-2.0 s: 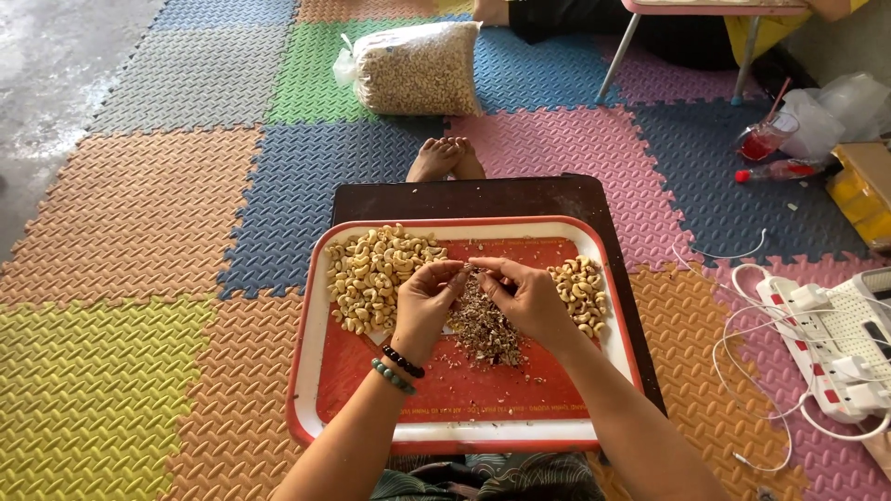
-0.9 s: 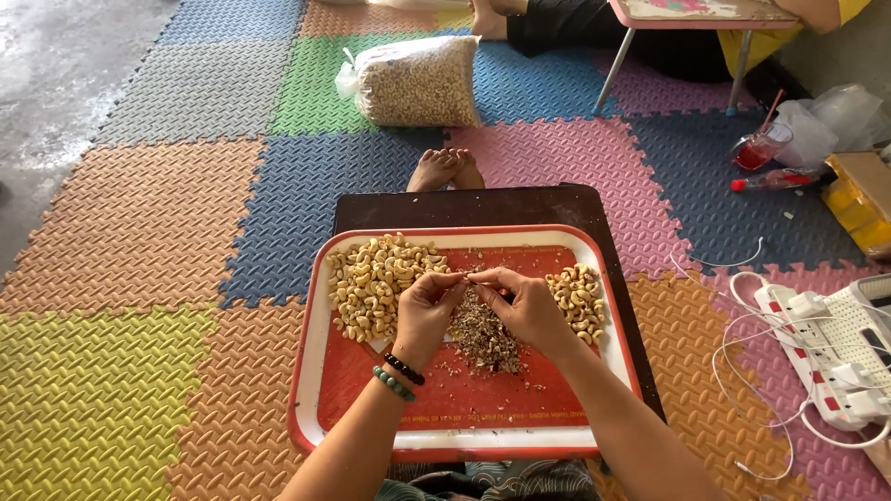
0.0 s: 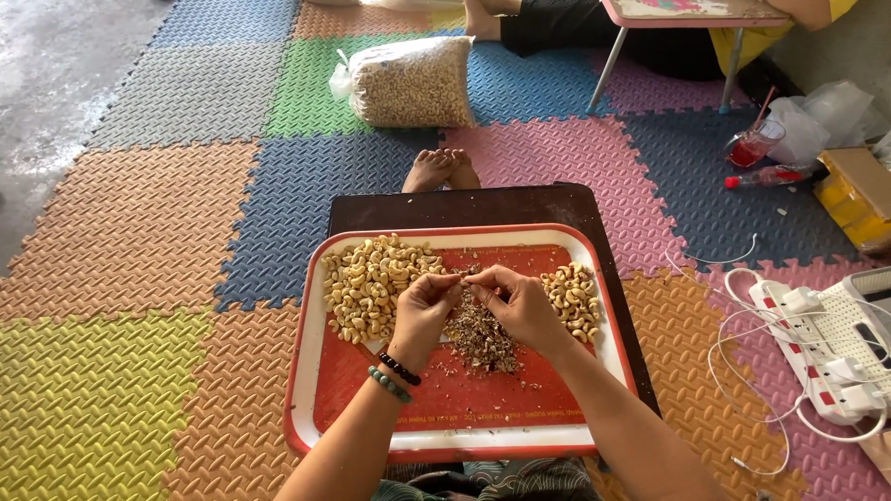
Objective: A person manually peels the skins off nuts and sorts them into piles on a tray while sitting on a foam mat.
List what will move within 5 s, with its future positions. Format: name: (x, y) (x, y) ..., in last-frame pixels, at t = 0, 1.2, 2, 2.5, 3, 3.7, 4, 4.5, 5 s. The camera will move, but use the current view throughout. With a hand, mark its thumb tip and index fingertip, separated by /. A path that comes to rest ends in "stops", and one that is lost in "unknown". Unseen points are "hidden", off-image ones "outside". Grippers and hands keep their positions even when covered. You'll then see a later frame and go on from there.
left hand: (459, 288)/(457, 281) (449, 284)/(453, 278) (451, 281)/(458, 276) (451, 279)/(457, 275) (452, 280)/(457, 275) (447, 275)/(454, 262) (447, 276)/(448, 263) (452, 280)/(448, 263) (456, 285)/(456, 265)

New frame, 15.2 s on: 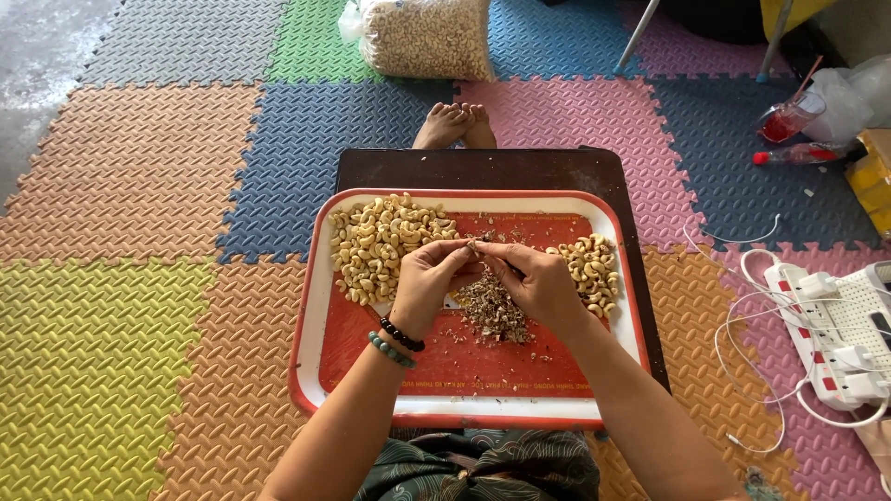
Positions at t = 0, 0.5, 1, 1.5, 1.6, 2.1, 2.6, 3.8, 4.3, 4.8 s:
small dark peeling knife: (511, 269) (510, 268) (511, 270) (510, 269) (511, 269) (511, 266) (511, 270) (519, 266) (589, 225) (555, 239)
left hand: (463, 250)/(468, 243) (462, 247)/(467, 245) (459, 244)/(463, 236) (461, 244)/(463, 235) (461, 243)/(465, 236) (463, 246)/(467, 240) (466, 251)/(472, 247) (472, 254)/(480, 249) (432, 239)/(438, 219) (480, 263)/(485, 246)
right hand: (487, 259)/(477, 249) (490, 257)/(478, 251) (483, 262)/(474, 242) (482, 262)/(473, 241) (482, 260)/(475, 241) (487, 257)/(478, 247) (485, 263)/(477, 254) (489, 258)/(480, 251) (570, 234)/(566, 200) (535, 252)/(528, 216)

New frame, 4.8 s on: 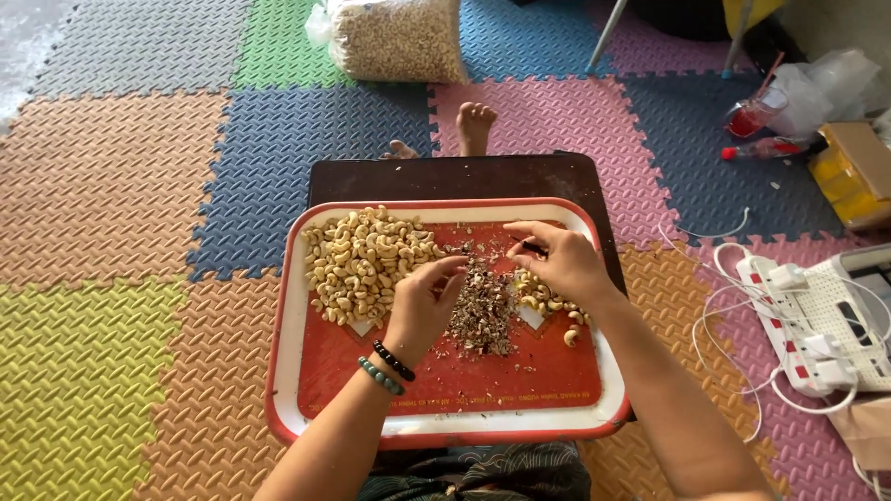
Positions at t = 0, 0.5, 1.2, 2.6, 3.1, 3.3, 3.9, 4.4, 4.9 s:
small dark peeling knife: (535, 249) (519, 267) (556, 275) (532, 263) (501, 267) (510, 275) (508, 286) (498, 282) (510, 280)
cashew nut: hidden hidden hidden (424, 243) (474, 267) (456, 261) (467, 270) stops
left hand: (460, 277)/(464, 259) (460, 273)/(464, 259) (432, 259)/(445, 243) (421, 247)/(422, 232) (463, 271)/(469, 259) (446, 257)/(451, 249) (459, 274)/(463, 255) (461, 273)/(461, 259) (467, 276)/(460, 257)
right hand: (515, 264)/(507, 227) (498, 256)/(486, 225) (539, 279)/(533, 242) (524, 271)/(510, 236) (478, 268)/(478, 230) (487, 265)/(474, 245) (478, 279)/(469, 261) (483, 273)/(471, 260) (486, 270)/(473, 256)

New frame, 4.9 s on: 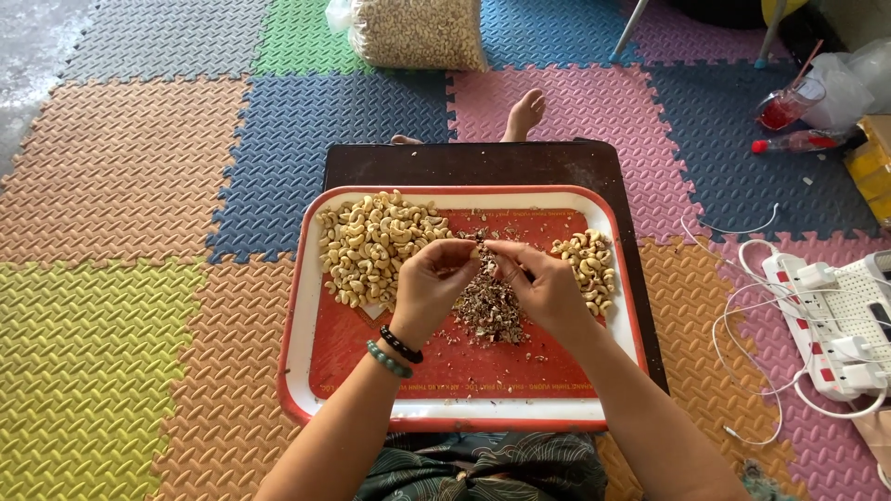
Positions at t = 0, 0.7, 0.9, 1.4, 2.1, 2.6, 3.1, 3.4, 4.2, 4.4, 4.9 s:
small dark peeling knife: (522, 269) (565, 271) (545, 270) (513, 246) (517, 273) (516, 275) (514, 275) (514, 275) (515, 275) (512, 276) (519, 271)
left hand: (479, 264)/(472, 245) (436, 239)/(442, 219) (459, 264)/(480, 239) (473, 263)/(478, 240) (465, 256)/(470, 236) (460, 251)/(471, 241) (460, 250)/(469, 240) (463, 252)/(471, 240) (463, 250)/(472, 239) (462, 251)/(472, 243) (467, 252)/(477, 246)
right hand: (498, 258)/(486, 244) (552, 282)/(544, 243) (542, 286)/(533, 250) (492, 243)/(497, 212) (484, 265)/(476, 252) (484, 265)/(475, 253) (482, 267)/(473, 253) (481, 263)/(475, 253) (485, 268)/(478, 248) (480, 267)/(474, 249) (490, 261)/(482, 249)

